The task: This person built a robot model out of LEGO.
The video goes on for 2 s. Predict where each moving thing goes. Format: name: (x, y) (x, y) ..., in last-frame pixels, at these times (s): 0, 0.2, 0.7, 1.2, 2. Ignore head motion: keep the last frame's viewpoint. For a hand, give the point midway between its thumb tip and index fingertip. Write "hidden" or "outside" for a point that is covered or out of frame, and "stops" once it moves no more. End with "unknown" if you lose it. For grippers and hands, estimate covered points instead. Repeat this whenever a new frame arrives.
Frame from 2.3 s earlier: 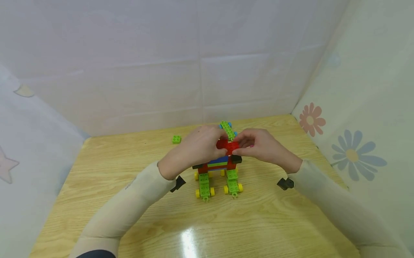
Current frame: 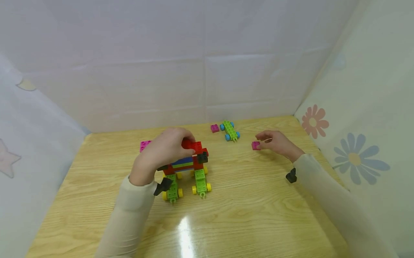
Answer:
pink square brick: hidden (255, 145) (256, 145) (254, 146) (227, 142)

